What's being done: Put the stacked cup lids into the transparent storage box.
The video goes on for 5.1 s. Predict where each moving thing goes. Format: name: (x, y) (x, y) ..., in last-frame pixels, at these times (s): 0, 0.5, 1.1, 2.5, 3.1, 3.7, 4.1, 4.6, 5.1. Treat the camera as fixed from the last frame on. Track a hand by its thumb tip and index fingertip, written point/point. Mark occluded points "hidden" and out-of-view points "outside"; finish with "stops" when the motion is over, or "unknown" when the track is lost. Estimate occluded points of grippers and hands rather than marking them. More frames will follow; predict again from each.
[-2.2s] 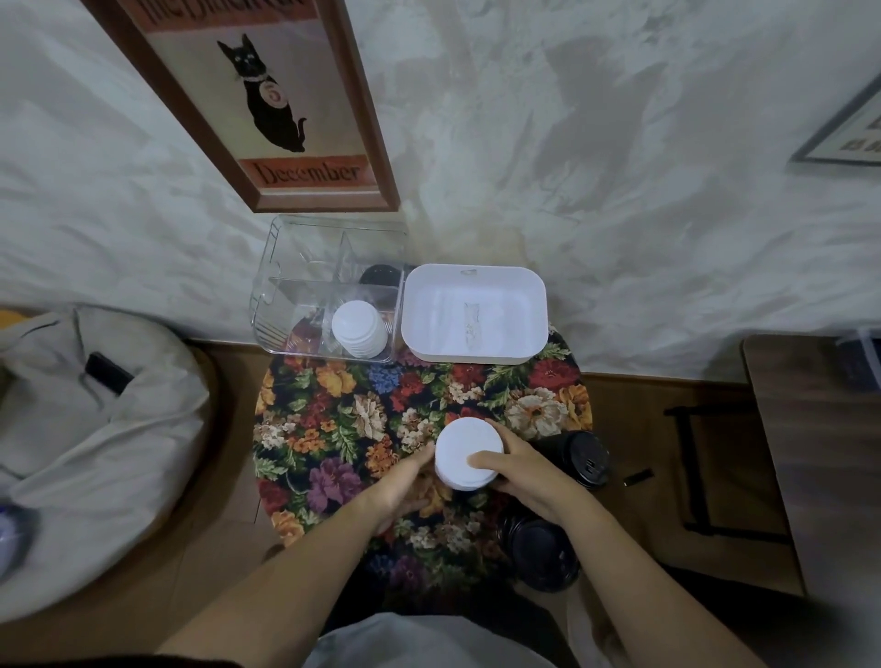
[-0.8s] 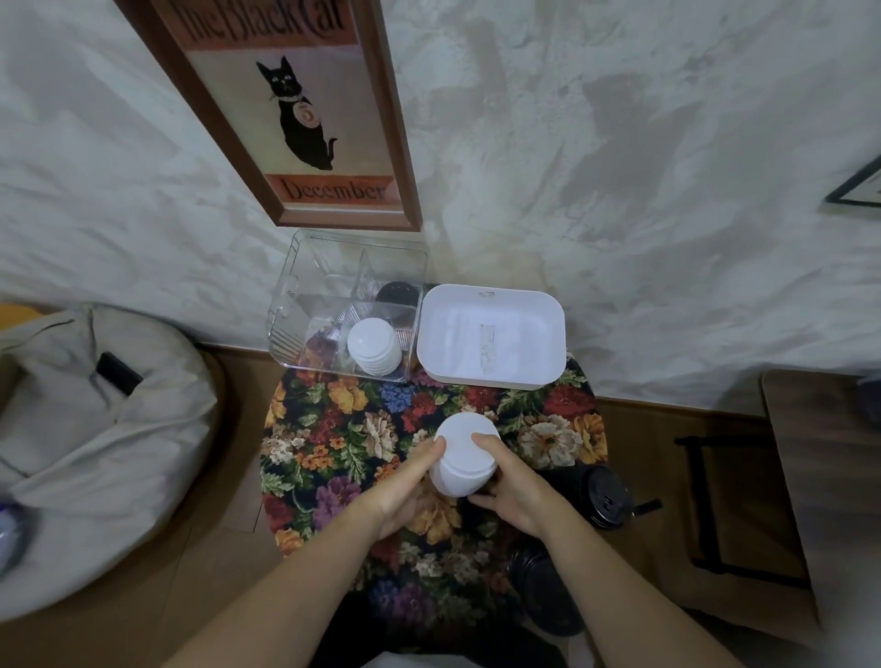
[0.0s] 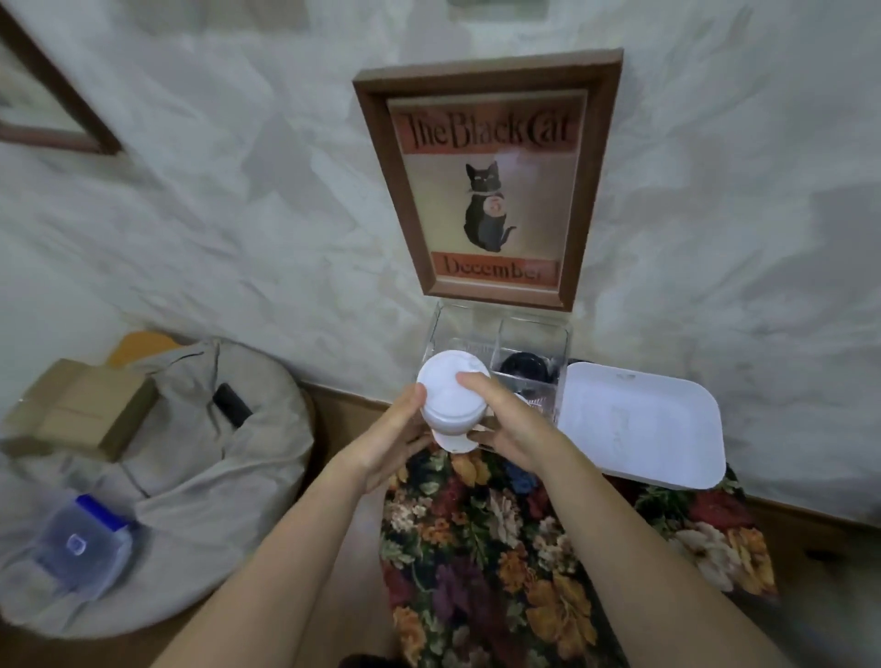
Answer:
stack of white cup lids: (453, 391) (438, 395) (436, 404) (446, 392) (450, 389) (450, 387) (447, 385) (449, 390) (448, 394)
single white cup lid: (456, 438) (449, 446) (449, 479) stops
left hand: (431, 381)/(446, 384) (416, 383)/(438, 389) (413, 390)/(435, 392) (435, 388)/(441, 382) (445, 382)/(432, 354) (450, 400)/(439, 362) (455, 401)/(437, 356) (454, 414)/(436, 357) (450, 421)/(434, 365)
right hand: (452, 377)/(449, 372) (440, 377)/(442, 378) (438, 389)/(437, 390) (446, 381)/(461, 376) (464, 383)/(473, 360) (465, 382)/(465, 357) (460, 379)/(465, 351) (459, 389)/(471, 354) (465, 406)/(471, 362)

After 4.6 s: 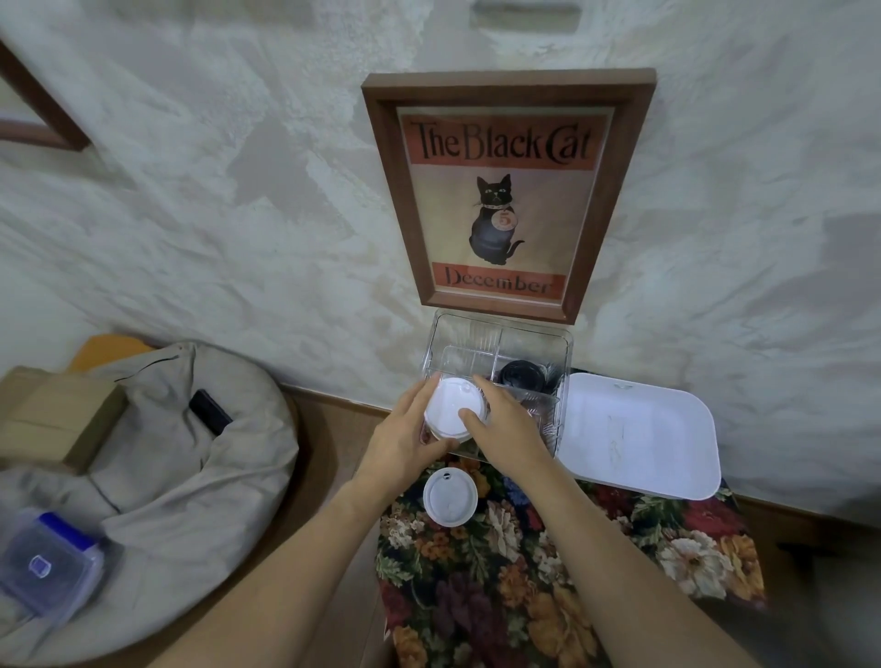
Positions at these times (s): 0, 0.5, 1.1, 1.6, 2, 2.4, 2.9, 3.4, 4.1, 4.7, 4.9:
single white cup lid: (450, 496) (450, 496) (450, 496) (447, 501) (453, 500) (456, 416) (453, 403) (451, 401) (455, 410) stops
left hand: (459, 433)/(438, 373) (455, 441)/(436, 381) (416, 525)/(409, 475) (424, 539)/(431, 519) (436, 496)/(431, 484) (438, 410)/(427, 392) (436, 394)/(428, 382) (440, 396)/(427, 380) (449, 428)/(436, 392) (586, 488)/(559, 417) (680, 547)/(654, 466)
right hand: (463, 407)/(474, 370) (469, 425)/(475, 378) (508, 515)/(502, 479) (483, 538)/(460, 512) (469, 486)/(466, 486) (469, 405)/(473, 386) (466, 391)/(470, 378) (465, 391)/(469, 378) (482, 415)/(481, 386) (618, 475)/(620, 427) (740, 537)/(743, 494)

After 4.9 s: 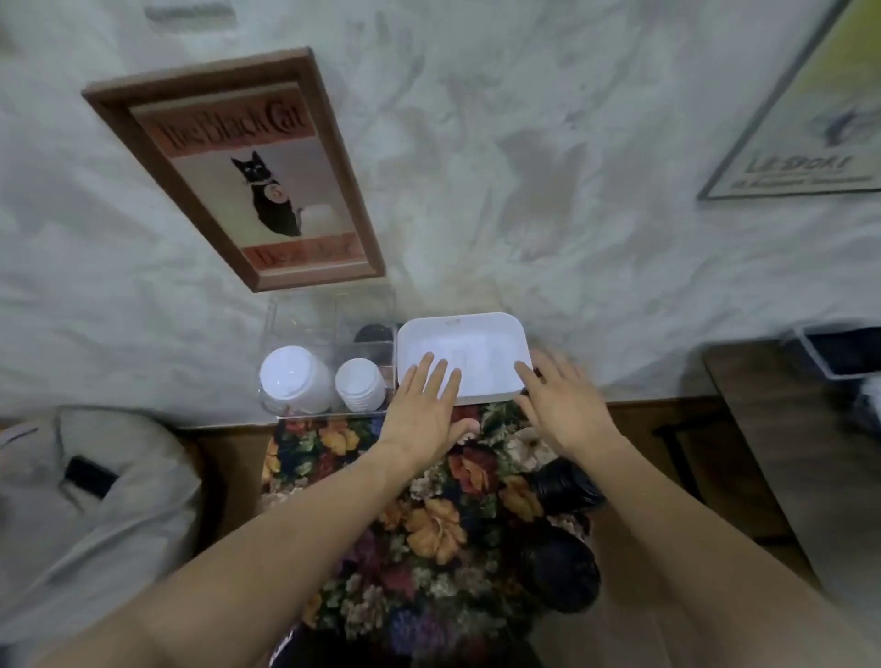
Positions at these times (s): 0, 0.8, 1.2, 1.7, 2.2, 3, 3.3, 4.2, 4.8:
stack of small black cup lids: (564, 486) (590, 482) (578, 481) (578, 482) (570, 472) (409, 359) (336, 282) (270, 294) (285, 305)
left hand: (476, 416)/(454, 364) (589, 465)/(562, 443) (582, 472)/(554, 465) (581, 470)/(540, 464) (573, 452)/(544, 459) (406, 341)/(418, 354) (337, 270)/(351, 283) (274, 284)/(288, 295) (289, 299)/(297, 307)
right hand: (520, 396)/(522, 365) (589, 466)/(600, 454) (580, 464)/(574, 463) (577, 466)/(573, 461) (564, 455)/(556, 462) (410, 348)/(403, 362) (341, 270)/(343, 286) (269, 281)/(286, 297) (288, 297)/(300, 310)

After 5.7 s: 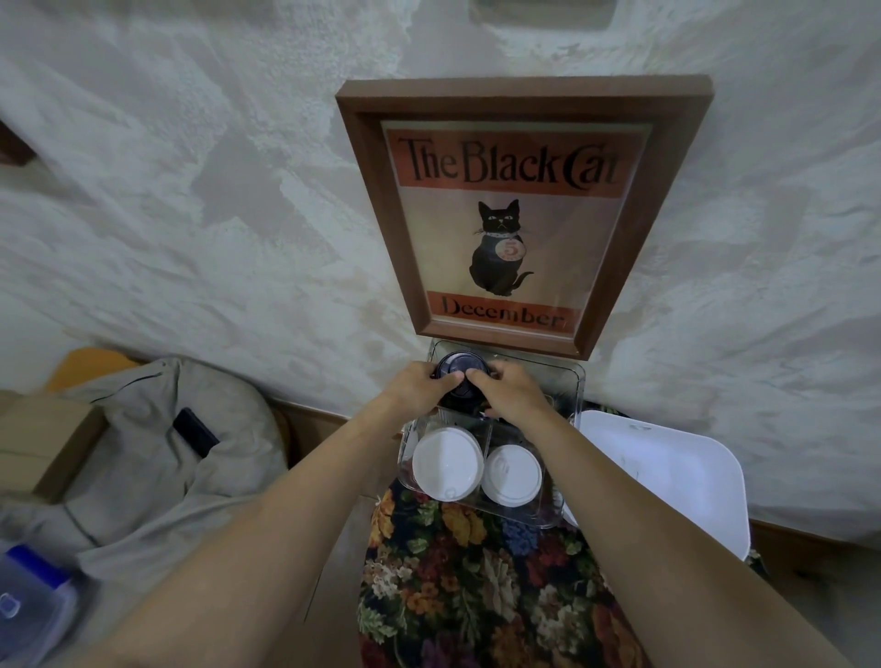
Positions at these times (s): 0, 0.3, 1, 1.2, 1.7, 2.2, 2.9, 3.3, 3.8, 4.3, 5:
left hand: (460, 369)/(456, 382) (456, 369)/(446, 364) (452, 371)/(445, 349) (451, 373)/(445, 352) (451, 376)/(442, 354) (455, 387)/(442, 346) (460, 396)/(449, 352) (502, 430)/(481, 365) (668, 603)/(635, 514) outside outside
right hand: (467, 367)/(471, 371) (464, 365)/(470, 369) (473, 366)/(478, 367) (474, 364)/(482, 371) (466, 366)/(471, 356) (460, 365)/(472, 363) (487, 401)/(482, 359) (528, 442)/(530, 390) (716, 604)/(719, 533) outside outside

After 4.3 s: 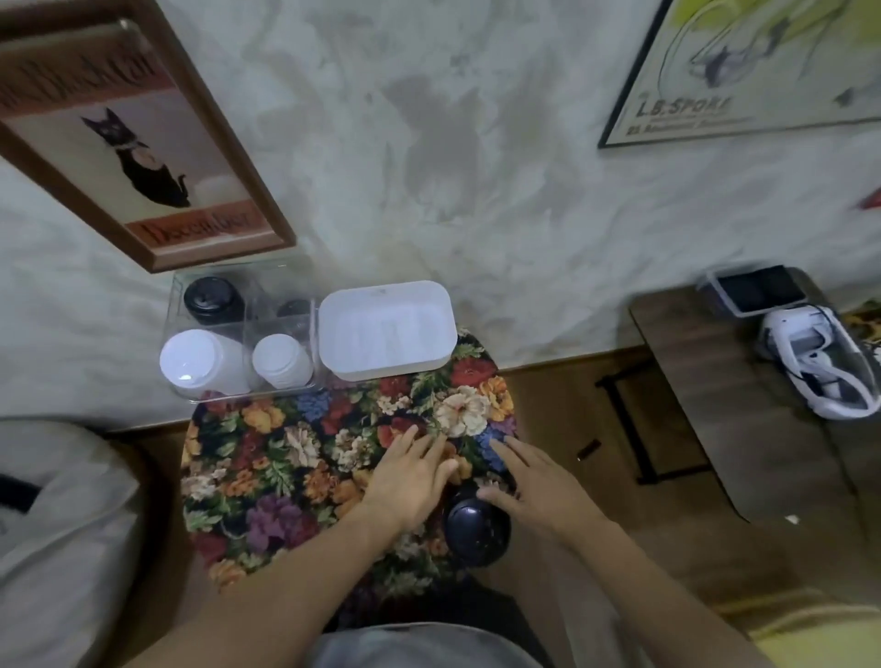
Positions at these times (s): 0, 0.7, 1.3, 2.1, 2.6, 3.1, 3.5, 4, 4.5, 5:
stack of large black cup lids: (476, 528) (476, 525) (473, 524) (340, 419) (269, 261) (255, 266) (257, 267) (269, 275) (272, 285) (278, 288)
left hand: (452, 457)/(439, 430) (474, 522)/(448, 490) (481, 502)/(448, 496) (331, 391)/(331, 394) (261, 233)/(279, 246) (247, 247)/(265, 252) (244, 245)/(265, 249) (257, 255)/(269, 265) (262, 263)/(261, 276) (263, 274)/(248, 279)
right hand: (477, 485)/(490, 439) (467, 501)/(478, 478) (472, 497)/(474, 497) (326, 386)/(329, 388) (255, 237)/(258, 251) (233, 236)/(245, 254) (238, 239)/(253, 255) (253, 245)/(261, 255) (262, 262)/(270, 270) (280, 269)/(279, 267)

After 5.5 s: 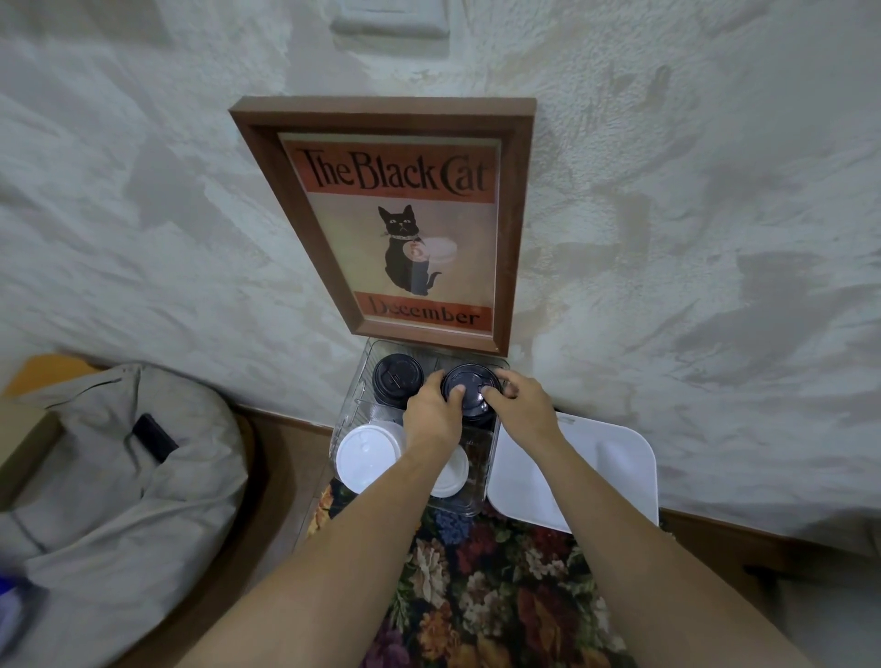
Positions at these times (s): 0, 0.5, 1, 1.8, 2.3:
left hand: (457, 383)/(442, 370) (470, 394)/(444, 362) (466, 393)/(449, 357) (470, 395)/(458, 357) (467, 390)/(456, 353)
right hand: (486, 384)/(484, 376) (486, 384)/(488, 369) (480, 402)/(487, 363) (484, 405)/(489, 370) (483, 397)/(491, 361)

